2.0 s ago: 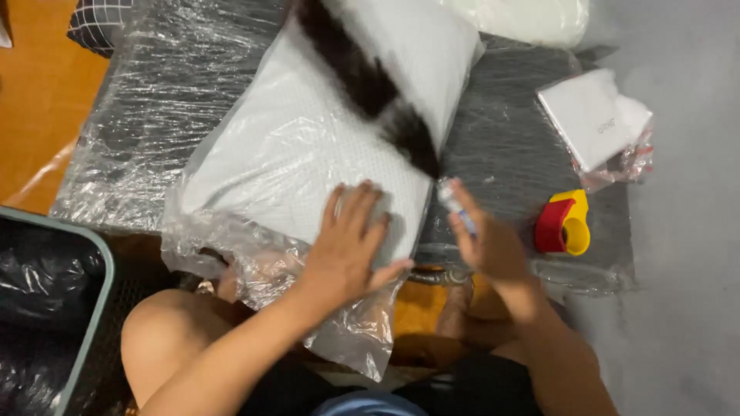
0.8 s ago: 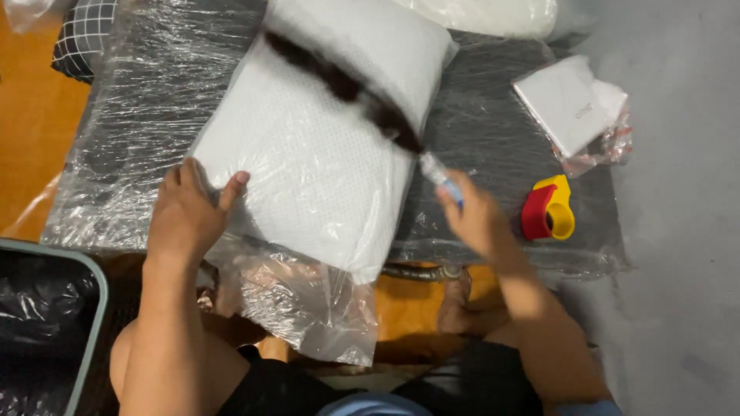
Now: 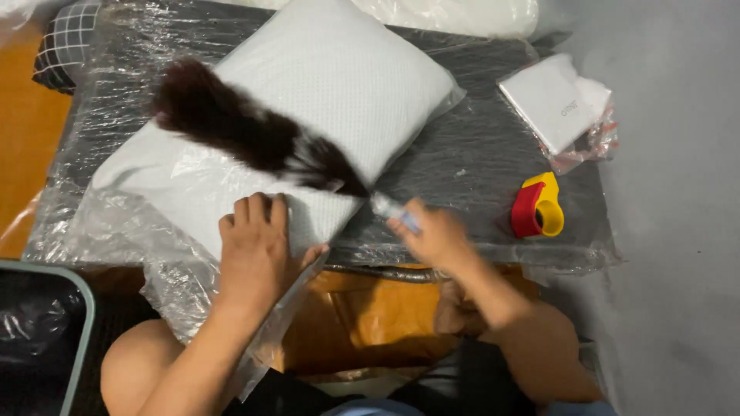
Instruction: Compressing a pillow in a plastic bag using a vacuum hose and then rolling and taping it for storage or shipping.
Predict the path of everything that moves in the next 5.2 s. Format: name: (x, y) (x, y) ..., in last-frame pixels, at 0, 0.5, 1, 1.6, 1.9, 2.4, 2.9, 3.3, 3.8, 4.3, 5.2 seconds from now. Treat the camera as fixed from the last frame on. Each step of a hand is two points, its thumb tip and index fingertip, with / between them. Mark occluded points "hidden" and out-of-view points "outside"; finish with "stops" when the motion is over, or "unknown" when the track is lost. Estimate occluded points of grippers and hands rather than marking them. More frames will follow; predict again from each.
white pillow in clear plastic bag: (277, 144) (262, 144) (255, 115) (233, 128) (232, 141) (296, 115) (299, 138) (299, 138) (299, 138) (299, 138) (305, 135)
brown feather duster: (283, 150) (465, 52) (478, 43) (434, 72) (453, 82) (302, 132) (293, 150) (278, 213) (267, 229) (340, 134) (450, 111)
left hand: (322, 255)/(281, 202) (326, 262)/(323, 200) (221, 233)/(219, 169) (142, 194)/(82, 177) (135, 197)/(112, 215) (280, 202)/(264, 191) (65, 152)/(95, 162) (65, 158)/(90, 165) (77, 159)/(86, 157) (119, 151)/(115, 154) (245, 168)/(189, 165)
right hand: (392, 220)/(407, 220) (460, 137)/(469, 148) (465, 112)/(469, 117) (464, 166)/(462, 177) (477, 176)/(482, 162) (405, 233)/(394, 195) (367, 271)/(357, 236) (367, 291)/(352, 256) (378, 289)/(359, 255) (393, 257)/(385, 219) (432, 196)/(441, 198)

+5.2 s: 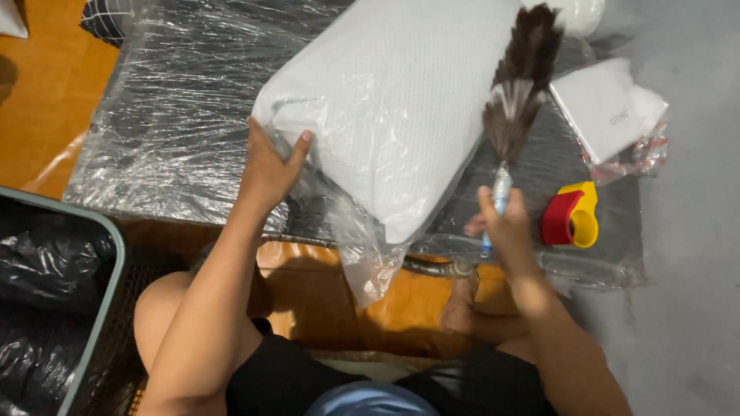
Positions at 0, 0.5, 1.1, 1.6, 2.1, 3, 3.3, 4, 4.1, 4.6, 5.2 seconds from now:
white pillow in clear plastic bag: (387, 104) (385, 96) (373, 76) (404, 108) (327, 97) (275, 111) (262, 105) (334, 100) (330, 114) (348, 145) (343, 149)
brown feather duster: (517, 106) (504, 89) (497, 71) (547, 92) (408, 87) (370, 85) (393, 84) (455, 82) (431, 105) (500, 97) (484, 85)
left hand: (308, 134)/(252, 124) (425, 270)/(393, 198) (329, 173)/(329, 147) (421, 230)/(429, 215) (250, 145)/(252, 141) (165, 125)/(166, 98) (91, 122)/(120, 107) (270, 142)/(244, 134) (281, 144)/(258, 140) (205, 161)/(186, 125) (248, 156)/(203, 140)
right hand: (483, 189)/(490, 194) (447, 182)/(453, 186) (493, 168)/(493, 184) (482, 160)/(465, 161) (423, 226)/(438, 208) (402, 197)/(409, 204) (421, 190)/(424, 195) (418, 200)/(437, 204) (412, 235)/(430, 240) (507, 175)/(513, 196) (495, 186)/(503, 169)

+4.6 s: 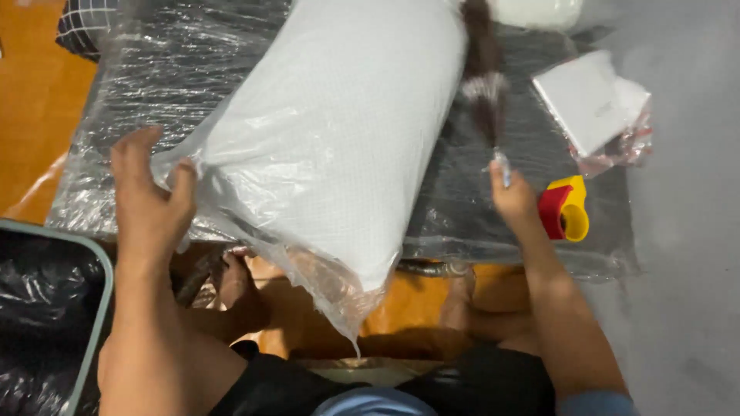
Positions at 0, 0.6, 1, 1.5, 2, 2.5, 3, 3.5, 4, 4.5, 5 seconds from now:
white pillow in clear plastic bag: (330, 144) (327, 148) (334, 138) (328, 141) (366, 144) (397, 112) (393, 121) (386, 128) (379, 130) (388, 145) (384, 142)
brown feather duster: (484, 88) (466, 77) (293, 175) (474, 104) (502, 113) stops
vacuum hose with grey nozzle: (430, 268) (430, 268) (430, 268) (430, 268) (430, 268) (430, 268) (430, 268) (430, 268) (430, 268) (438, 266) (409, 295)
left hand: (182, 167)/(159, 131) (227, 160)/(181, 145) (106, 119)/(132, 125) (230, 164)/(181, 140) (306, 160)/(270, 162) (323, 96)/(301, 88) (313, 160)/(295, 158) (293, 159)/(283, 175) (270, 141)/(249, 136) (435, 249)/(429, 210) (437, 225)/(438, 222)
right hand: (496, 167)/(503, 187) (483, 179)/(490, 162) (405, 275)/(406, 257) (492, 202)/(489, 197) (446, 212)/(461, 196) (488, 138)/(498, 126) (482, 197)/(482, 195) (485, 200)/(480, 195) (501, 225)/(498, 246) (445, 267)/(466, 276) (425, 326)/(427, 311)

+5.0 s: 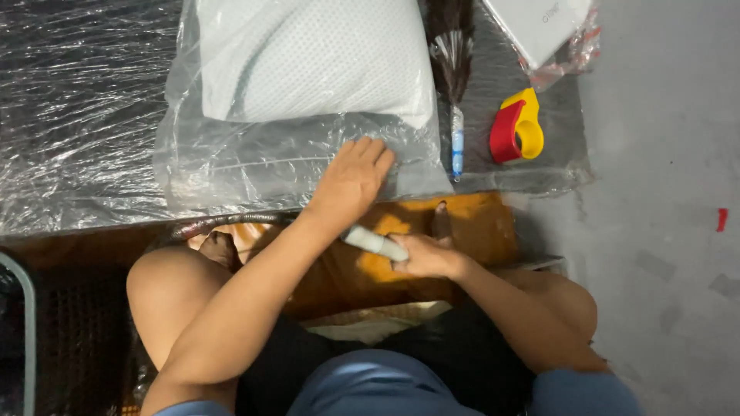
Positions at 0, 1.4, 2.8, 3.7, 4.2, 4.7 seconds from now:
white pillow in clear plastic bag: (310, 81) (294, 79) (304, 71) (303, 78) stops
vacuum hose with grey nozzle: (372, 242) (443, 157) (431, 180) (439, 175) (434, 178) (438, 173)
left hand: (385, 167)/(386, 165) (388, 146)/(389, 144) (402, 129)/(401, 131) (417, 152)/(406, 150) (401, 122)/(400, 132) (398, 147)/(400, 167)
right hand: (393, 269)/(393, 254) (426, 173)/(441, 167) (417, 173)/(417, 157) (429, 167)/(430, 161) (420, 168)/(423, 165) (431, 163)/(430, 160)

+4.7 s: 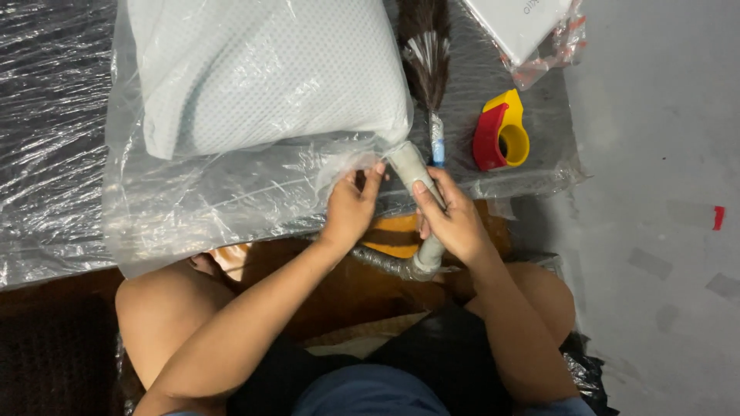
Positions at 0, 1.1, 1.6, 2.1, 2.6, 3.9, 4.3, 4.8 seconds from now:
left hand: (380, 168)/(384, 186) (380, 163)/(376, 177) (384, 167)/(377, 183) (388, 185)/(374, 194) (372, 169)/(372, 154) (376, 166)/(376, 169) (385, 163)/(381, 167) (385, 171)/(386, 168)
right hand: (417, 186)/(416, 177) (403, 197)/(409, 160) (407, 193)/(416, 171) (406, 195)/(410, 166) (402, 197)/(407, 166) (398, 197)/(412, 178) (396, 197)/(411, 179) (400, 187)/(413, 171)

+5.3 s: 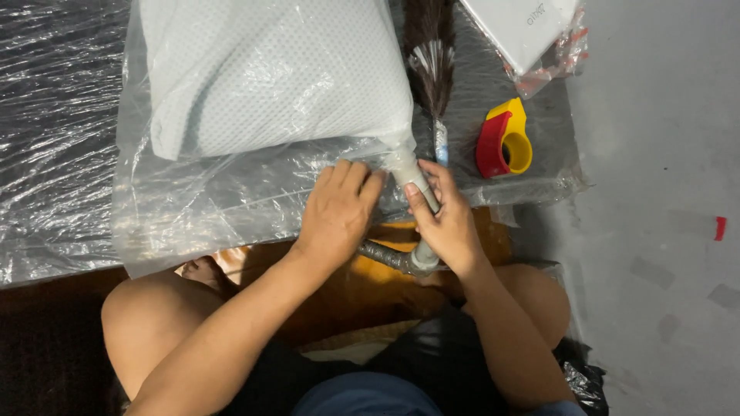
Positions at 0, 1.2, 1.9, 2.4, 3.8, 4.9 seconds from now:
vacuum hose with grey nozzle: (421, 201) (420, 200) (418, 199) (419, 200) (408, 204) (406, 205)
left hand: (379, 184)/(382, 174) (389, 172)/(386, 189) (381, 167)/(380, 176) (378, 175)/(375, 187) (394, 195)/(395, 215) (407, 190)/(405, 202)
right hand: (412, 188)/(422, 165) (409, 188)/(420, 181) (406, 187)/(415, 183) (408, 180)/(421, 166) (402, 158)/(405, 166) (410, 168)/(419, 161)

